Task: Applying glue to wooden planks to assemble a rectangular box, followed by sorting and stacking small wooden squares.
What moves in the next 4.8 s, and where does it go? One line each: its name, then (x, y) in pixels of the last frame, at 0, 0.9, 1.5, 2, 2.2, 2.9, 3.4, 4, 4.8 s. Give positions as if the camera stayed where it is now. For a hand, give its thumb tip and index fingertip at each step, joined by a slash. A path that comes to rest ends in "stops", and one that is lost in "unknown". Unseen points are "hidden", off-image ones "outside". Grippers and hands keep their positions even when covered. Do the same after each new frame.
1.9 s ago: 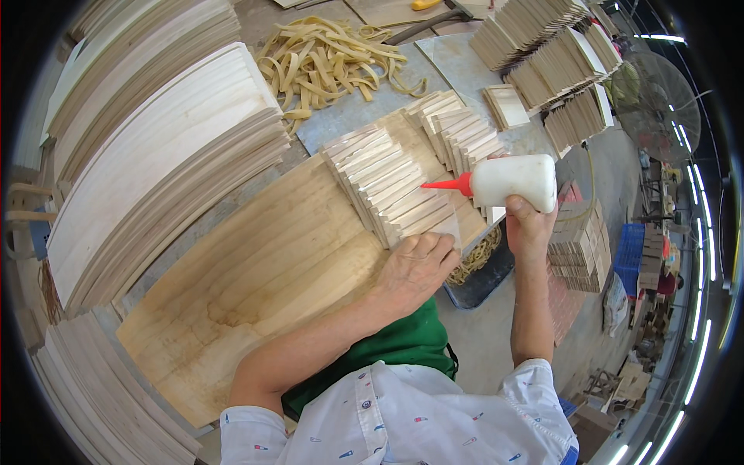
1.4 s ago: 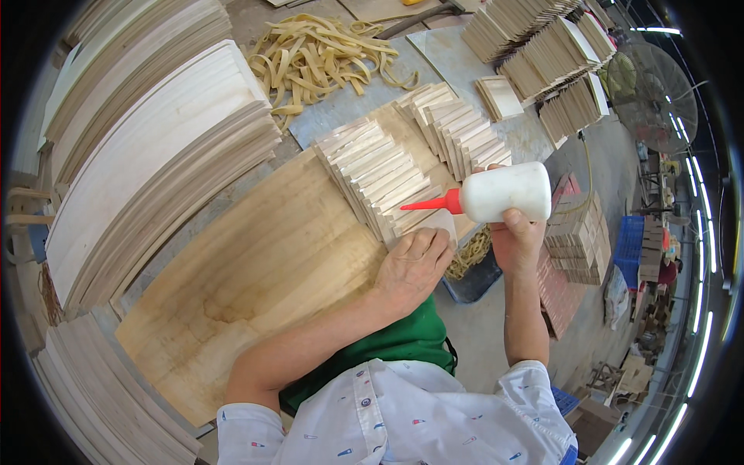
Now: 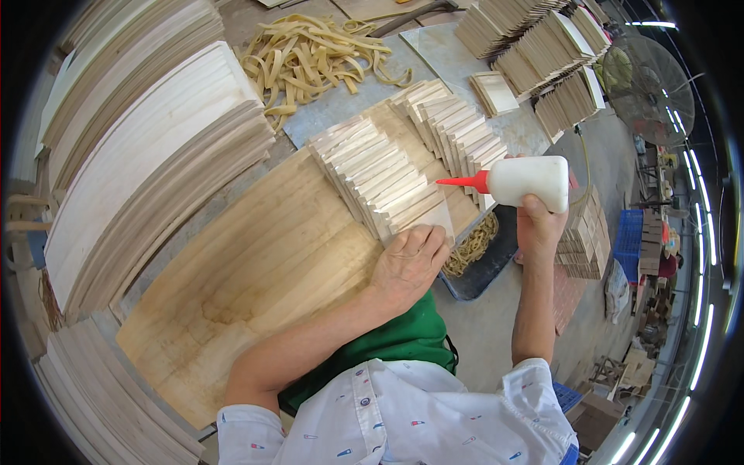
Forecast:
white glue bottle with red nozzle: (521, 181) (509, 192) (509, 213) (485, 213) (482, 212) (543, 188) (562, 131) (474, 59) (451, 63)
left hand: (433, 263)/(442, 238) (429, 268)/(439, 240) (425, 271)/(436, 241) (426, 268)/(437, 237) (425, 267)/(435, 238) (424, 266)/(436, 240) (494, 201)/(499, 177) (495, 209)/(491, 187) (496, 207)/(492, 186)
right hand: (523, 198)/(538, 160) (512, 210)/(525, 168) (515, 233)/(523, 184) (479, 235)/(496, 185) (476, 232)/(493, 183) (551, 198)/(557, 172) (578, 137)/(569, 118) (485, 58)/(479, 48) (457, 65)/(454, 53)

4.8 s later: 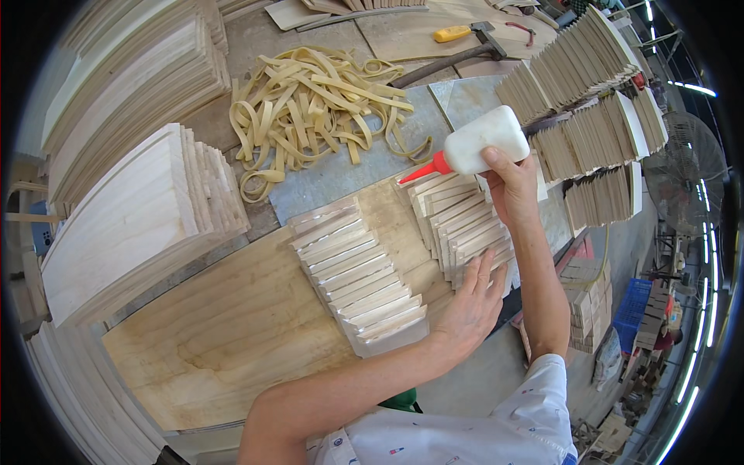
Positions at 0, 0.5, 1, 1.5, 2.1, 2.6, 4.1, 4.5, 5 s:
white glue bottle with red nozzle: (480, 143) (505, 137) (523, 163) (506, 167) (541, 163) (524, 185) (531, 211) (534, 206) (567, 210)
right hand: (486, 150)/(487, 127) (512, 142)/(516, 119) (535, 171)/(534, 147) (512, 179)/(518, 148) (544, 172)/(556, 148) (530, 197)/(537, 170) (533, 230)/(545, 188) (530, 225)/(547, 183) (571, 223)/(583, 196)

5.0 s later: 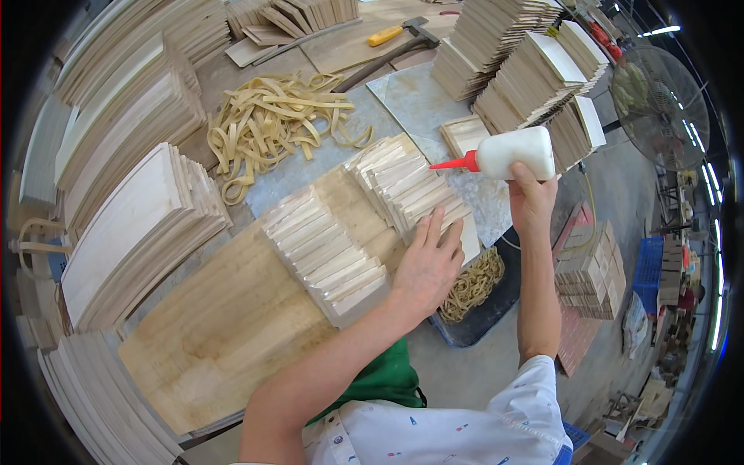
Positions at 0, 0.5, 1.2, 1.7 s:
white glue bottle with red nozzle: (509, 155) (472, 174) (507, 157) (492, 186)
right hand: (513, 164)/(524, 139) (472, 188)/(484, 151) (505, 170)/(522, 141) (492, 201)/(503, 164)

